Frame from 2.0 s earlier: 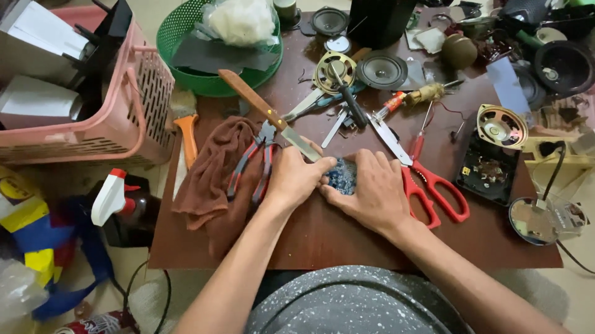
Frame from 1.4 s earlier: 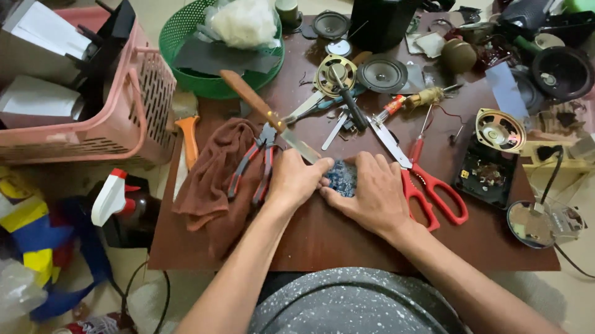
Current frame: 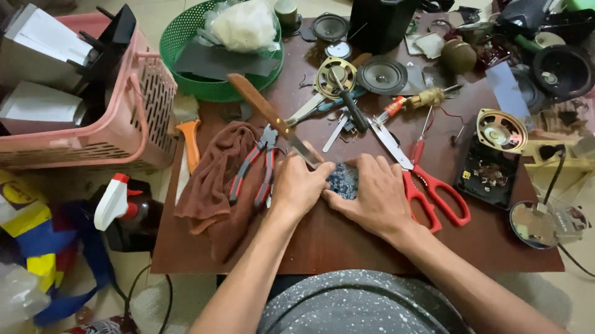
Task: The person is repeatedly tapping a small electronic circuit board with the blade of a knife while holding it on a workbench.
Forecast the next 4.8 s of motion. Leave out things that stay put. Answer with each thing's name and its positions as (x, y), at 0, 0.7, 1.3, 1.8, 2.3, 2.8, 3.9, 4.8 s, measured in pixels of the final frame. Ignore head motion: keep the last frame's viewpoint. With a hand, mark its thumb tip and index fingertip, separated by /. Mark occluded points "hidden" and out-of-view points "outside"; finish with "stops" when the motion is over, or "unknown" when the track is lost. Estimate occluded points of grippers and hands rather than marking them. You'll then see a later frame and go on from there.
wooden-handled knife: (281, 127) (278, 129) (279, 125) (277, 130) (278, 128) (268, 132) (277, 126) (283, 125)
left hand: (330, 164)/(324, 165) (336, 168)/(327, 168) (328, 164)/(324, 171) (335, 167)/(329, 169) (334, 168)/(329, 169) (330, 163)/(325, 166) (331, 166)/(327, 179) (335, 167)/(329, 174)

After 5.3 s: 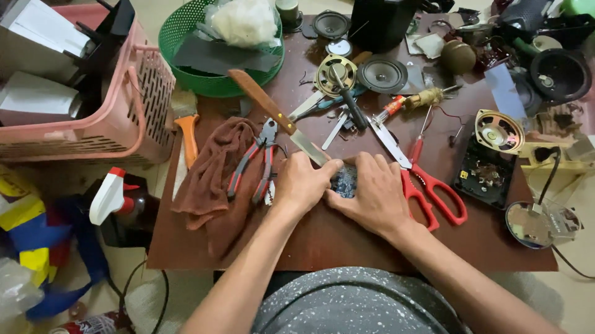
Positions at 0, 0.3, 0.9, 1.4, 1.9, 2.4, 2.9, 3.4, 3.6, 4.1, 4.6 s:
wooden-handled knife: (284, 123) (282, 120) (282, 125) (284, 124) (289, 118) (290, 119) (287, 122) (283, 125) (290, 119) (283, 123) (259, 131)
left hand: (341, 163)/(332, 184) (336, 161)/(328, 177) (343, 163)/(333, 172) (340, 163)/(328, 176) (339, 161)/(331, 170) (342, 163)/(332, 175) (344, 165)/(332, 183) (342, 165)/(330, 177) (336, 160)/(329, 178) (336, 161)/(328, 178) (326, 154)/(321, 162)
right hand: (325, 192)/(350, 165) (326, 191)/(351, 166) (325, 192)/(350, 165) (325, 193)/(350, 167) (326, 192)/(349, 166) (326, 191)/(349, 164) (328, 193)/(349, 164) (328, 193)/(351, 166) (326, 192)/(349, 166) (326, 193)/(351, 168) (329, 194)/(343, 151)

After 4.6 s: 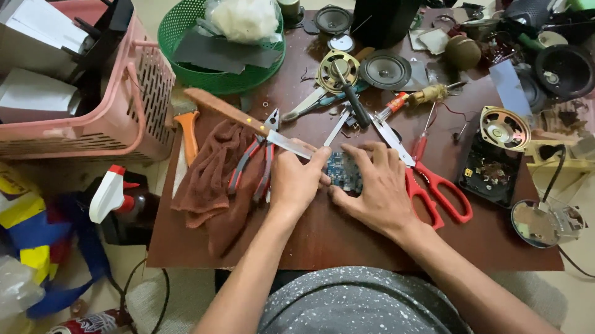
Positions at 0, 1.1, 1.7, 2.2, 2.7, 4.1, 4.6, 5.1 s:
wooden-handled knife: (259, 128) (296, 157) (305, 155) (265, 143) (256, 130) (269, 128) (263, 133) (267, 133)
left hand: (328, 151)/(322, 160) (336, 149)/(329, 144) (251, 130)/(242, 144) (344, 141)/(334, 156) (316, 150)/(312, 149) (323, 158)/(323, 159) (321, 160)/(321, 163) (321, 158)/(319, 168)
right hand: (330, 192)/(344, 149) (362, 148)/(355, 147) (392, 138)/(391, 142) (352, 148)/(350, 152) (328, 176)/(352, 158) (333, 183)/(348, 154) stops

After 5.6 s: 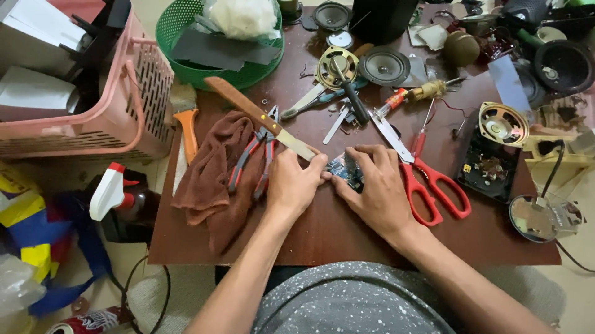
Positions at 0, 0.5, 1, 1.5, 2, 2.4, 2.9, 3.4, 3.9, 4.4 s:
right hand: (335, 180)/(349, 151) (335, 179)/(349, 150) (335, 180)/(348, 152) (336, 180)/(350, 151) (336, 180)/(348, 152) (335, 179)/(348, 151) (336, 181)/(348, 151) (344, 188)/(337, 153) (335, 184)/(343, 151) (330, 180)/(347, 148)

